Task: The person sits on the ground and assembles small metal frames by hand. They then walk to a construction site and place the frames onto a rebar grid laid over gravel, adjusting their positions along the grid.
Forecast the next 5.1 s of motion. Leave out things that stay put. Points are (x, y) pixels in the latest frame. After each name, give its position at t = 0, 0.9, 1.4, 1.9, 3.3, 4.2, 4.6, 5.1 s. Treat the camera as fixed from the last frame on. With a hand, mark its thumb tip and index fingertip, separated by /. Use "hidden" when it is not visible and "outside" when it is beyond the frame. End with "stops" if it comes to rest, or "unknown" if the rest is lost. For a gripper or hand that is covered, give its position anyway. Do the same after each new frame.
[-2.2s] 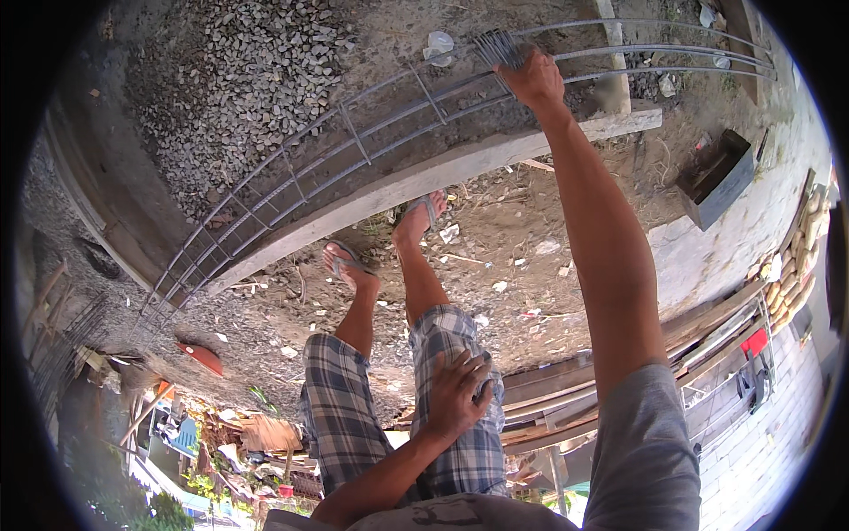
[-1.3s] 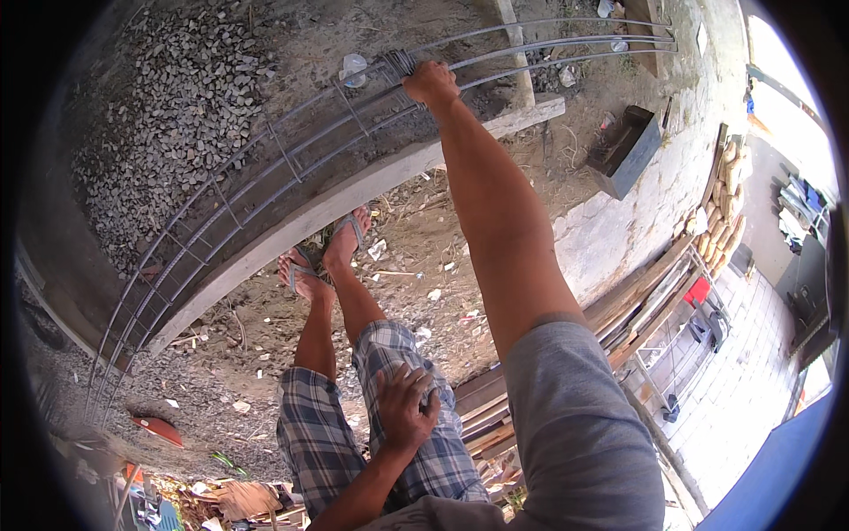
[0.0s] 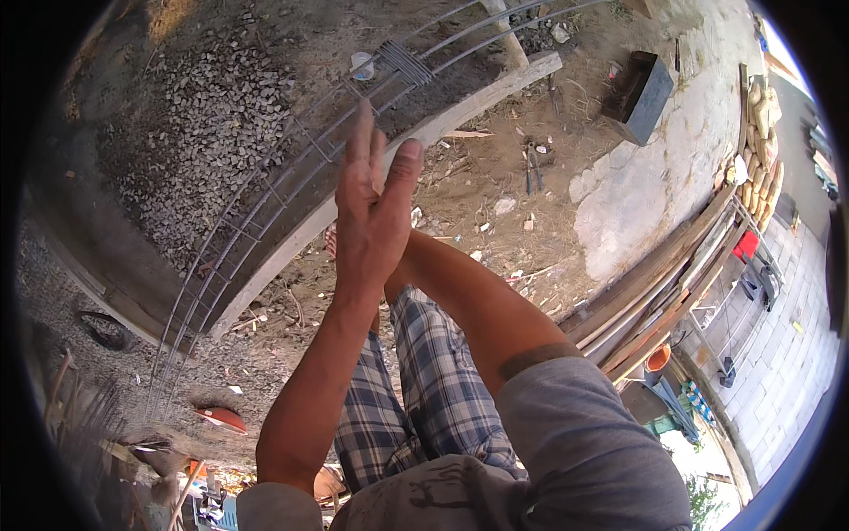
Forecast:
bundle of small metal frames: (406, 64) (406, 64) (406, 64) (410, 66) (485, 26) (488, 19) stops
single small metal frame: hidden hidden hidden hidden (394, 78) (410, 67) (424, 60) (418, 59)
single small metal frame: hidden hidden hidden hidden (397, 77) (413, 66) (427, 57) (440, 53)
left hand: (402, 143)/(379, 103) (393, 215)/(400, 206) (515, 193)/(509, 199) (503, 178)/(504, 180) (539, 176)/(539, 180) stops
right hand: (341, 223)/(334, 198) (424, 165)/(448, 117) (436, 59)/(440, 60) (397, 74)/(416, 69) (477, 21)/(490, 23) (406, 65)/(411, 65) (420, 56)/(426, 56) (436, 50)/(441, 51)

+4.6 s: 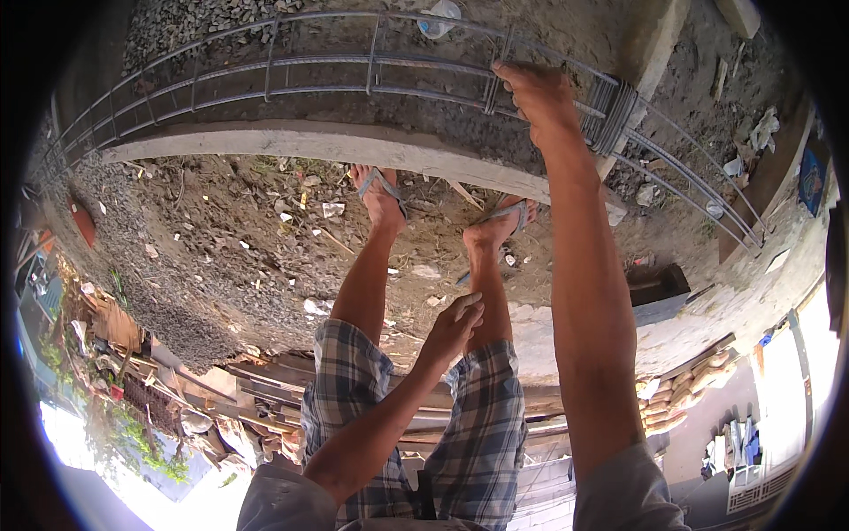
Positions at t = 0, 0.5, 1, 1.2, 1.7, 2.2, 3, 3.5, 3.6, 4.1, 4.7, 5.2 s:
bundle of small metal frames: (612, 117) (612, 117) (608, 103) (598, 115) (607, 115) (629, 127) (643, 137) (649, 139) (659, 145) (675, 163) (678, 162) (693, 176)
single small metal frame: (500, 76) (518, 87) (574, 107) (583, 106) stops
left hand: (478, 305)/(477, 297) (476, 304)/(475, 300) (476, 303)/(474, 298) (473, 304)/(471, 298) (474, 304)/(469, 299) (472, 305)/(467, 299) (469, 305)/(463, 299) (469, 304)/(463, 298) (468, 303)/(463, 297) (471, 301)/(459, 295) (434, 302)/(423, 292) (421, 314)/(406, 302)
right hand: (495, 65)/(501, 72) (519, 79)/(523, 84) (572, 101)/(575, 104) (599, 98)/(609, 101) (597, 100)/(600, 106) (627, 122)/(621, 125) (641, 125)/(638, 131) (651, 131)/(647, 140) (660, 135)/(655, 144) (673, 150)/(676, 157) (677, 151)/(679, 154) (700, 168)/(701, 173)

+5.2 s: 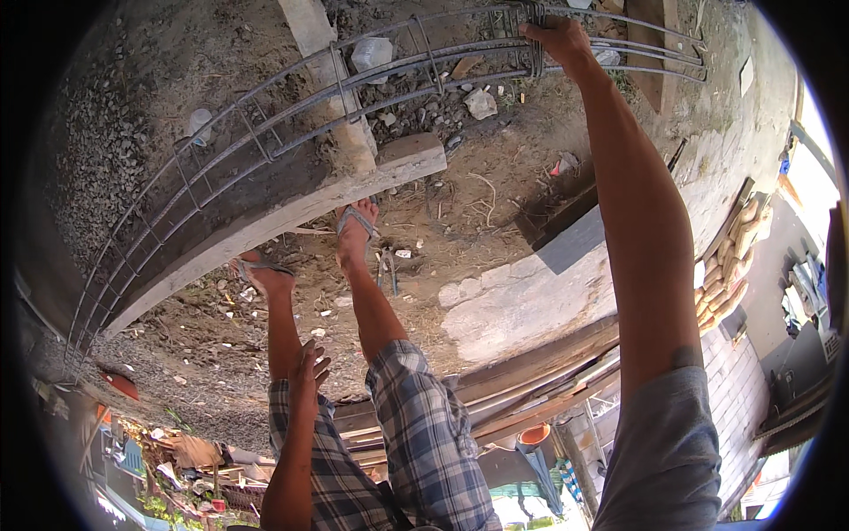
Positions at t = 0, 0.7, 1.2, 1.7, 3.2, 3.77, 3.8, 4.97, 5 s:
bundle of small metal frames: (533, 41) (590, 37) (603, 39) (616, 48) (729, 227) stops
metal pliers: (386, 268) (386, 268) (386, 268) (386, 268) (386, 268) (397, 259) (397, 258) (473, 455) (481, 456)
left hand: (311, 350)/(312, 341) (308, 349)/(310, 345) (309, 356)/(310, 352) (298, 358)/(297, 352) (182, 416)/(184, 409) (270, 462)/(291, 454) (285, 467)/(296, 457) (181, 404)/(171, 376) (191, 400)/(179, 370)
right hand: (520, 27)/(539, 31) (542, 27)/(559, 36) (568, 33)/(594, 41) (580, 43)/(605, 36) (377, 378)/(387, 369) (376, 268)/(397, 260) (377, 266)/(397, 259) (443, 455)/(436, 454) (450, 455)/(444, 454)

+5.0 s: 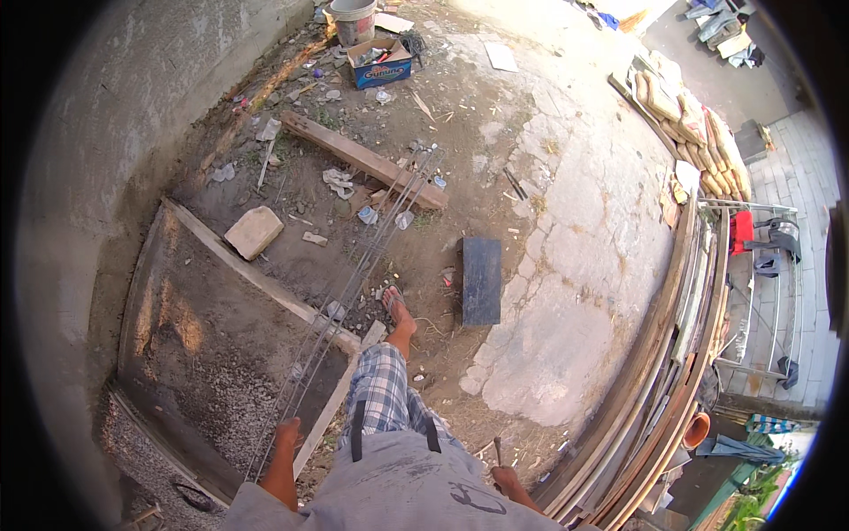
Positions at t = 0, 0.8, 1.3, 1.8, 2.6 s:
metal pliers: (499, 454) (533, 331) (547, 235) (547, 164) (534, 208)
left hand: (297, 416)/(296, 417) (311, 298)/(311, 303) (342, 362)/(342, 369) (418, 301)/(408, 315) (399, 327)/(406, 332)
right hand: (490, 470)/(491, 473) (527, 377)/(531, 381) (558, 251)/(564, 253) (560, 184)/(560, 185) (547, 217)/(554, 217)

